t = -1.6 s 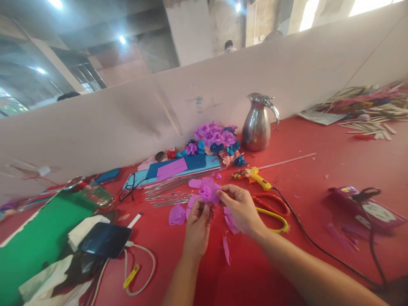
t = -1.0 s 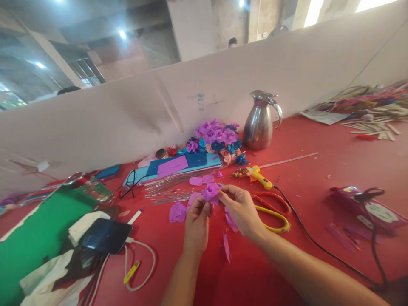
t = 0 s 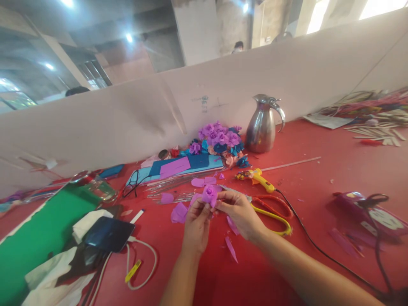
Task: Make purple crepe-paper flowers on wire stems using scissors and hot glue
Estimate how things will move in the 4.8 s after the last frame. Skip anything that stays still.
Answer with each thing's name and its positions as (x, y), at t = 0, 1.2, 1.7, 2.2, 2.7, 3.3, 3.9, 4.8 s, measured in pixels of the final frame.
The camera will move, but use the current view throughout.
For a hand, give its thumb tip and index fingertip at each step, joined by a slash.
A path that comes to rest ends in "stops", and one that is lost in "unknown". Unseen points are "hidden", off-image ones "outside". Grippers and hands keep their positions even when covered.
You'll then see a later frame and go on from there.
right hand: (212, 204)/(212, 202) (213, 204)/(210, 200) (214, 201)/(212, 201) (214, 199)/(215, 203) (212, 200)/(212, 202) (211, 206)/(207, 206) (211, 208)/(206, 207) (215, 207)/(210, 211)

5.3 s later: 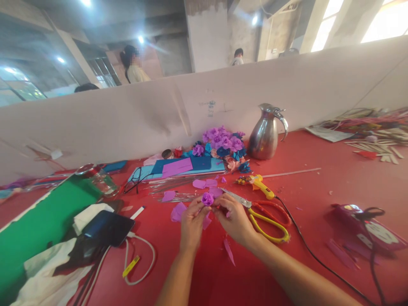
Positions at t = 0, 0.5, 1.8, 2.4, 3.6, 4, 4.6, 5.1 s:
purple crepe-paper flower on wire stem: (208, 199) (208, 202) (207, 202) (212, 207) (213, 193) (98, 183) (60, 191) (143, 196)
left hand: (210, 207)/(211, 200) (212, 207)/(212, 203) (210, 207)/(211, 202) (212, 209)/(212, 203) (217, 208)/(218, 208) (126, 187)/(123, 192) (91, 198)/(88, 202) (150, 205)/(150, 207)
right hand: (215, 208)/(210, 210) (223, 206)/(218, 195) (224, 211)/(218, 202) (220, 213)/(216, 208) (215, 203)/(213, 205) outside unknown

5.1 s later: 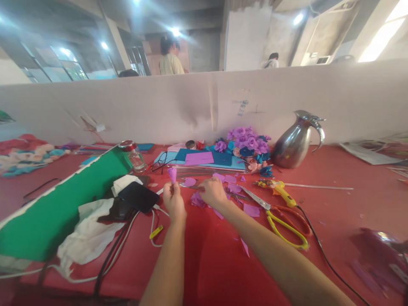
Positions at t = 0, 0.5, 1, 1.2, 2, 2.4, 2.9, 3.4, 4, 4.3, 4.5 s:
purple crepe-paper flower on wire stem: (173, 174) (172, 175) (196, 184) (211, 185) (216, 193) (220, 197) (217, 197) (221, 198) stops
yellow hot glue gun: (279, 188) (279, 188) (279, 188) (279, 188) (278, 179) (271, 181) (266, 224) (253, 225) stops
long translucent glue stick: (319, 187) (319, 187) (319, 187) (319, 187) (313, 183) (312, 186) (381, 227) (343, 195) (348, 209) (359, 218) (358, 217)
purple crepe-paper petal: (189, 182) (189, 175) (213, 190) (226, 197) (227, 219) (226, 221) (225, 222) stops
left hand: (177, 183)/(177, 185) (183, 181)/(182, 183) (215, 192)/(213, 193) (227, 202)/(224, 202) (226, 215)/(225, 211) (226, 219)/(225, 211) (225, 219)/(222, 213) (224, 220)/(221, 213) stops
right hand: (203, 192)/(198, 193) (193, 177)/(191, 179) (215, 195)/(218, 194) (229, 199)/(228, 203) (274, 187)/(276, 184) (272, 186)/(270, 188) (272, 238)/(270, 231) (260, 237)/(262, 237) (257, 237)/(256, 235) (258, 237)/(257, 233) unknown

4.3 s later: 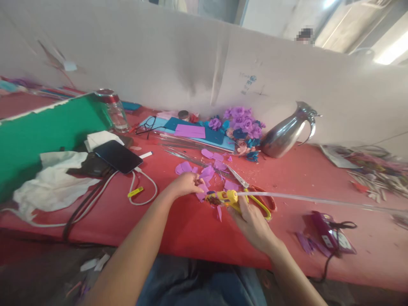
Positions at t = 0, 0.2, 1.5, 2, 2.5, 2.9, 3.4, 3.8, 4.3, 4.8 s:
purple crepe-paper flower on wire stem: (205, 173) (205, 173) (206, 174) (197, 163) (185, 155) (217, 163) (221, 176) (221, 180) (218, 177) (217, 178)
yellow hot glue gun: (227, 197) (228, 196) (233, 192) (241, 163) (241, 163) (236, 159) (236, 169) (238, 174) stops
long translucent glue stick: (316, 201) (315, 200) (314, 199) (303, 193) (299, 200) (290, 189) (292, 209) (305, 229) (310, 229) (321, 226)
purple crepe-paper petal: (201, 193) (202, 193) (203, 195) (201, 184) (200, 180) stops
left hand: (202, 192)/(201, 187) (202, 193)/(202, 187) (202, 193)/(201, 188) (201, 181)/(202, 179) (199, 166)/(198, 165) (230, 176)/(228, 178) (233, 186)/(233, 188) (237, 193)/(234, 192) (237, 192)/(232, 187) (235, 192)/(232, 186)

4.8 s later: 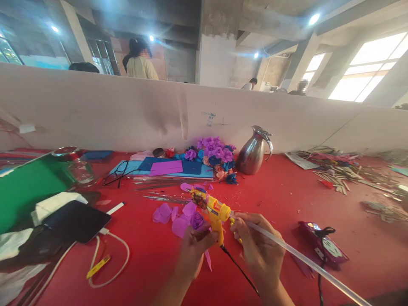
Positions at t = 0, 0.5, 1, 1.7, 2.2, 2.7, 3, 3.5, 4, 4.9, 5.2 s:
purple crepe-paper flower on wire stem: (197, 220) (193, 219) (207, 214) (204, 224) (201, 223) (201, 223) (198, 221) (198, 221) (198, 219) (205, 226) (199, 220)
long translucent glue stick: (298, 255) (315, 248) (289, 251) (307, 253) (311, 249) (314, 230) (311, 230) (309, 200) (283, 252) (284, 264) (274, 258)
left hand: (217, 233)/(214, 226) (215, 232)/(213, 227) (217, 228)/(218, 238) (221, 235)/(219, 238) (217, 233)/(217, 229) (219, 235)/(220, 230) (217, 232)/(219, 227) (218, 232)/(218, 230) (220, 234)/(219, 238) (224, 242)/(224, 242) (220, 236)/(220, 232)
right hand: (238, 222)/(235, 219) (236, 216)/(229, 217) (231, 212)/(226, 212) (242, 223)/(238, 224) (236, 219)/(230, 220) (236, 218)/(235, 222) (233, 212)/(227, 214) (226, 210)/(228, 216) (216, 224)/(219, 204) (215, 227)/(221, 217) (214, 233)/(222, 203)

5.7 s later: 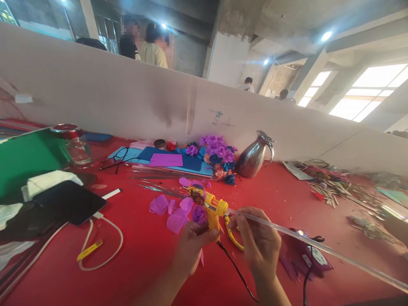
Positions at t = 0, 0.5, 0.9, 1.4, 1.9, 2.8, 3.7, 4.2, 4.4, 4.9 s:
purple crepe-paper flower on wire stem: (199, 215) (199, 215) (200, 215) (198, 215) (197, 214) (198, 211) (158, 184) (184, 208) stops
yellow hot glue gun: (213, 204) (212, 204) (211, 202) (211, 204) (208, 202) (210, 202) (212, 203) (209, 217) stops
long translucent glue stick: (316, 245) (314, 241) (313, 226) (310, 234) (311, 233) (289, 248) (277, 215) (269, 203) (264, 195) (260, 193)
left hand: (220, 231)/(221, 228) (219, 229)/(219, 235) (219, 230)/(220, 232) (218, 231)/(220, 234) (217, 228)/(217, 229) (217, 228)/(220, 228) (160, 197)/(158, 200) (173, 225)/(173, 221) stops
right hand: (241, 218)/(238, 216) (235, 214)/(233, 216) (236, 212)/(235, 214) (236, 214)/(235, 215) (233, 213)/(228, 213) (205, 214)/(202, 219) (207, 213)/(210, 218) (207, 225)/(217, 236) (207, 227)/(216, 236) (205, 228)/(214, 238)

